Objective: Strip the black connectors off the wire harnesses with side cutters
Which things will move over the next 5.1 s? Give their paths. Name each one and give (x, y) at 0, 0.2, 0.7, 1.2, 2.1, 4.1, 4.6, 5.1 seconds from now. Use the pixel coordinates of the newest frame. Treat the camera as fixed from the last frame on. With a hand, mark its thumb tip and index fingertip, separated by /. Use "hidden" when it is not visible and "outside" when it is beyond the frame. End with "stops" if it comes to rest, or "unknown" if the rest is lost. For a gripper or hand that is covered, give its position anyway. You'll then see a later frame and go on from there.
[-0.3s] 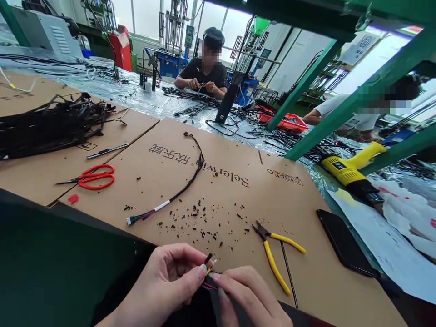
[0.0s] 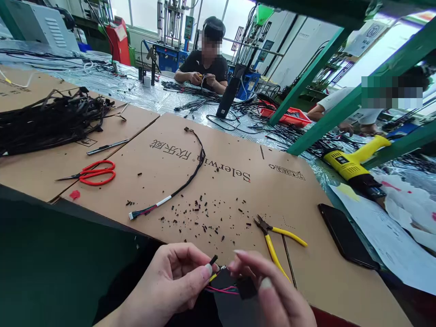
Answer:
wire harness with black connector: (215, 282) (217, 292) (219, 300) (229, 285) (240, 289) (232, 278) (228, 278) (229, 278)
left hand: (222, 264)/(206, 270) (223, 272)/(208, 277) (225, 277)/(206, 286) (218, 278)/(218, 285) (230, 311)/(235, 313) (224, 265)/(217, 284) (225, 260)/(204, 287) (223, 261)/(211, 290)

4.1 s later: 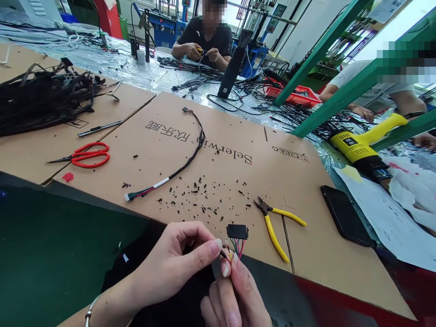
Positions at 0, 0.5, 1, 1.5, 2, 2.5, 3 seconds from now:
wire harness with black connector: (233, 256) (229, 256) (229, 255) (220, 250) (221, 248) (239, 251) (241, 265)
left hand: (225, 243)/(217, 261) (226, 238)/(204, 264) (224, 240)/(210, 267) (215, 239)/(216, 249) (219, 223)/(217, 252) (235, 264)/(239, 263) (250, 286)/(225, 274)

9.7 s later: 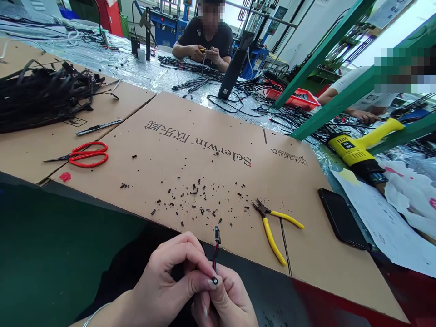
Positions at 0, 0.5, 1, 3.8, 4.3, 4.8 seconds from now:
wire harness with black connector: (215, 267) (206, 266) (206, 262) (204, 265) (198, 265) (201, 262)
left hand: (215, 272)/(211, 281) (211, 274)/(206, 259) (203, 262)/(198, 265) (202, 243)/(195, 261) (201, 242)/(183, 260) (187, 222)/(198, 250)
right hand: (212, 273)/(202, 299) (193, 270)/(175, 282) unknown

